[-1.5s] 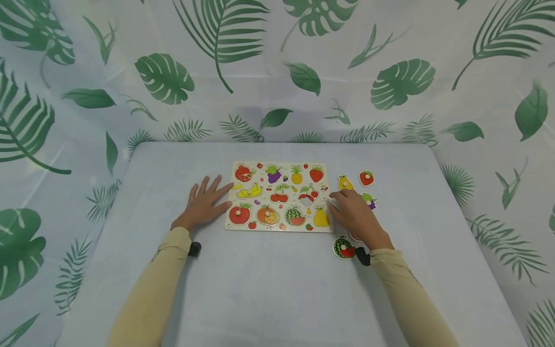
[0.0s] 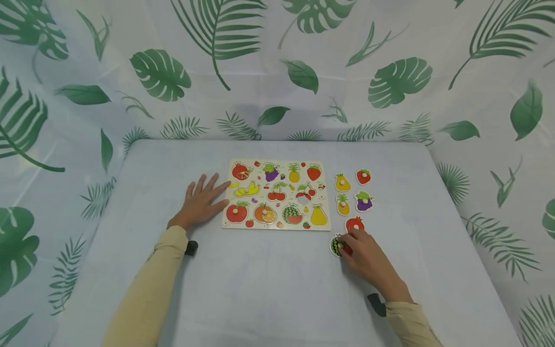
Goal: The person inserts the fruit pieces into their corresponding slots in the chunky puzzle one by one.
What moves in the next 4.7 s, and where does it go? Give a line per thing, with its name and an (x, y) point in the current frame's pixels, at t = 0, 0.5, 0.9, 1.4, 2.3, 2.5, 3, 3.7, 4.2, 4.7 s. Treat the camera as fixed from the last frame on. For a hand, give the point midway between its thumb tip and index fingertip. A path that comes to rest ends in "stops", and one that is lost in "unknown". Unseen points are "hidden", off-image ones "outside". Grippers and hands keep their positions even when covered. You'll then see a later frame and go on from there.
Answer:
watermelon puzzle piece: (340, 246) (340, 246) (338, 245) (333, 235) (300, 220) (293, 216) stops
right hand: (348, 248) (347, 248) (345, 246) (341, 235) (308, 220) (303, 216) (297, 214) (297, 215) (299, 213) (329, 208)

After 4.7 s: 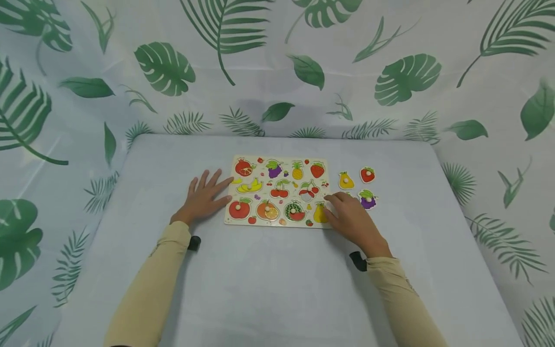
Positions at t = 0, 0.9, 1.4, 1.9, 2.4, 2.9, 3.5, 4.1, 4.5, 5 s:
red pomegranate puzzle piece: (358, 226) (358, 226) (358, 226) (358, 226) (354, 223) (342, 212) (318, 198) (293, 180) (277, 174) (256, 168)
right hand: (332, 207) (368, 229) (367, 227) (366, 227) (363, 224) (349, 212) (326, 199) (301, 181) (285, 174) (263, 167)

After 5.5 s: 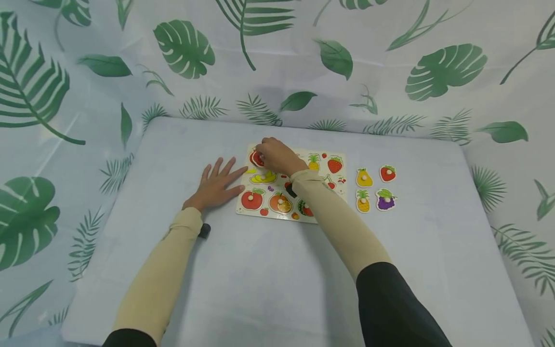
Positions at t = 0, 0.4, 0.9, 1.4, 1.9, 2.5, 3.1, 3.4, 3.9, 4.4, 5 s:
right hand: (268, 159) (265, 160) (265, 159) (263, 157) (268, 154) (298, 157) (351, 178) (375, 187) (376, 200) (371, 204) (371, 202)

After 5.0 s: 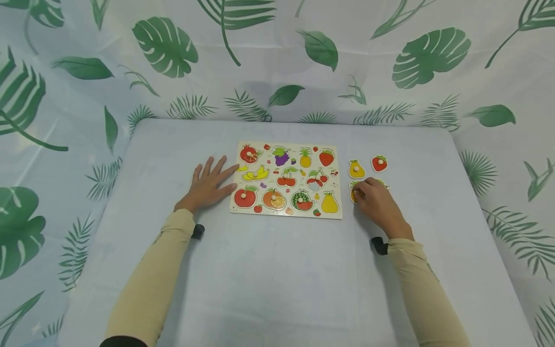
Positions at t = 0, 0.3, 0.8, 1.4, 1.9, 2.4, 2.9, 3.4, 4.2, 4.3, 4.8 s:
pineapple puzzle piece: (356, 194) (355, 192) (348, 185) (324, 167) (310, 161) (304, 159) stops
right hand: (363, 194) (365, 192) (357, 184) (332, 167) (318, 161) (311, 158) (311, 158) (311, 159) (332, 159) (337, 160) (368, 166)

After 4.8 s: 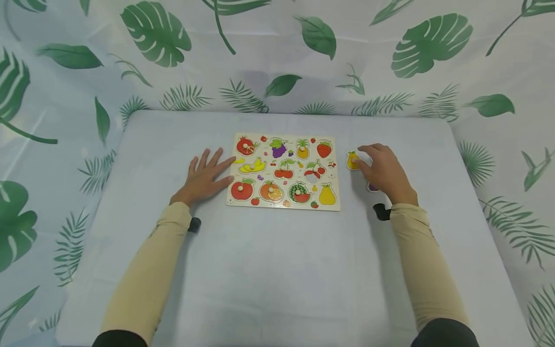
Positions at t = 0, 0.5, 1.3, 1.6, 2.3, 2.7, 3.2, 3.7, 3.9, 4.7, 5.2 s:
purple grapes puzzle piece: (374, 184) (374, 184) (375, 181) (375, 181) (364, 173) (346, 161) (324, 152) (301, 148) (292, 147) (277, 149) (276, 148)
right hand: (366, 158) (388, 169) (385, 183) (384, 183) (375, 173) (356, 163) (333, 152) (311, 148) (302, 147) (286, 147) (286, 146)

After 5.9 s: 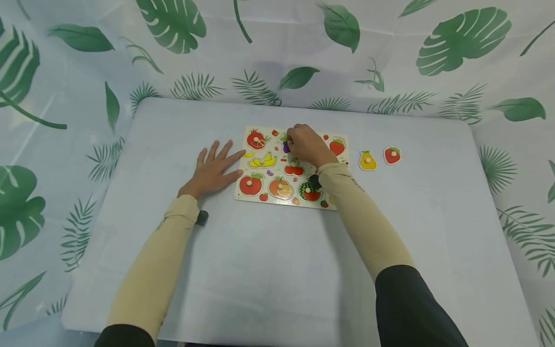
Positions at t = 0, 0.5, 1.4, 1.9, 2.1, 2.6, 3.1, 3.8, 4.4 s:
yellow pear puzzle piece: (368, 161) (368, 161) (368, 161) (368, 161) (367, 161) (368, 161) (367, 161) (356, 173) (342, 191)
right hand: (299, 144) (300, 142) (351, 143) (372, 153) (375, 159) (377, 161) (378, 161) (365, 174) (350, 191)

